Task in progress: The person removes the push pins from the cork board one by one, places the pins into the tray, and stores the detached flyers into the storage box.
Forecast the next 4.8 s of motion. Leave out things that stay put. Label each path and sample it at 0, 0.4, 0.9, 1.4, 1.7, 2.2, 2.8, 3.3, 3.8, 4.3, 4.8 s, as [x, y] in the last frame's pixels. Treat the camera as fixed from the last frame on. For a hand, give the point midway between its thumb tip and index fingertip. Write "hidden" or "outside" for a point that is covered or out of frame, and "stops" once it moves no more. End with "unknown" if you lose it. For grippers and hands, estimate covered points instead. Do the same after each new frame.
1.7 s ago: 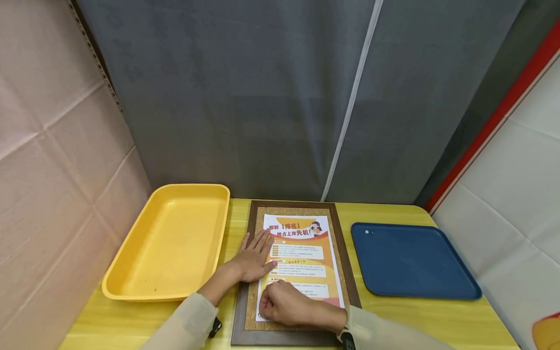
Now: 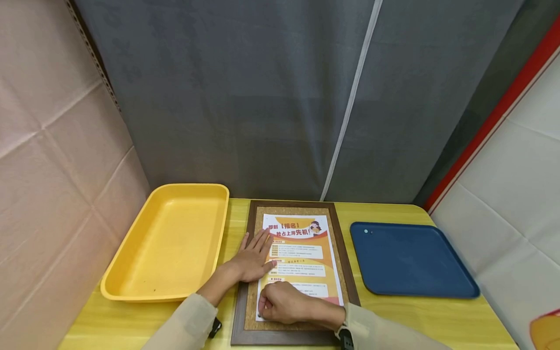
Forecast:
black push pin: hidden hidden hidden hidden [261, 317] [266, 316] [281, 304] [296, 284] [308, 270] [321, 258] [335, 245]
right hand: [261, 318] [262, 318] [262, 317] [261, 323] [261, 322] [268, 319] [284, 306] [300, 286] [313, 272] [325, 259] [338, 248]

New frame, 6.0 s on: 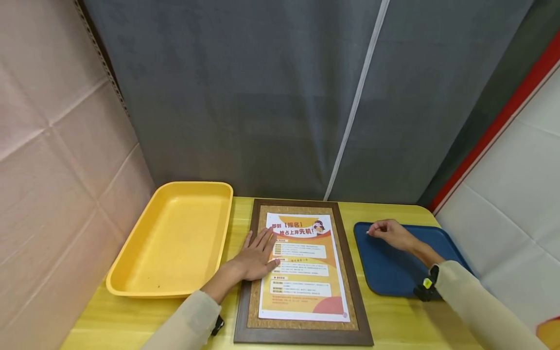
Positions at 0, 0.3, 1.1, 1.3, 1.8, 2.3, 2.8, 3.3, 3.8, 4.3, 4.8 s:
right hand: [371, 235] [374, 235] [375, 238] [375, 238] [376, 237] [377, 235] [368, 236] [354, 245] [344, 262] [339, 284] [340, 300]

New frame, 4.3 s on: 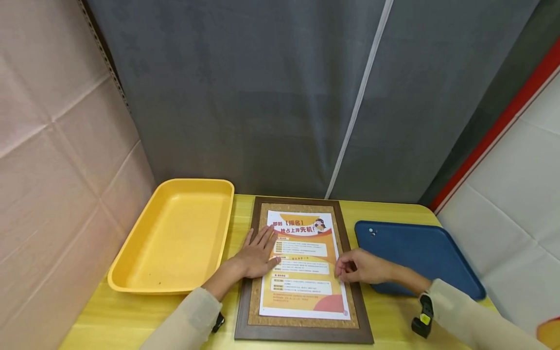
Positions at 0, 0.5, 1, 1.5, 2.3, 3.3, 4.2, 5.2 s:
right hand: [340, 282] [341, 298] [344, 312] stops

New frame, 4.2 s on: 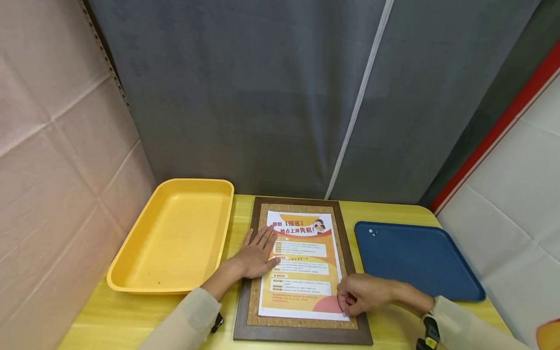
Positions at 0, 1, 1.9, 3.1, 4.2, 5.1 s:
pink push pin: [345, 312] [345, 312] [345, 313] [345, 281] [365, 240] [378, 235]
right hand: [346, 316] [347, 315] [347, 320] [350, 284] [370, 242] [381, 237]

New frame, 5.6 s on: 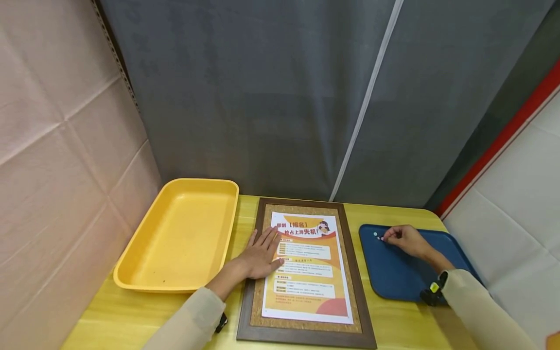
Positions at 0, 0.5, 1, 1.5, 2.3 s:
right hand: [386, 242] [387, 241] [387, 240] [382, 235] [351, 239]

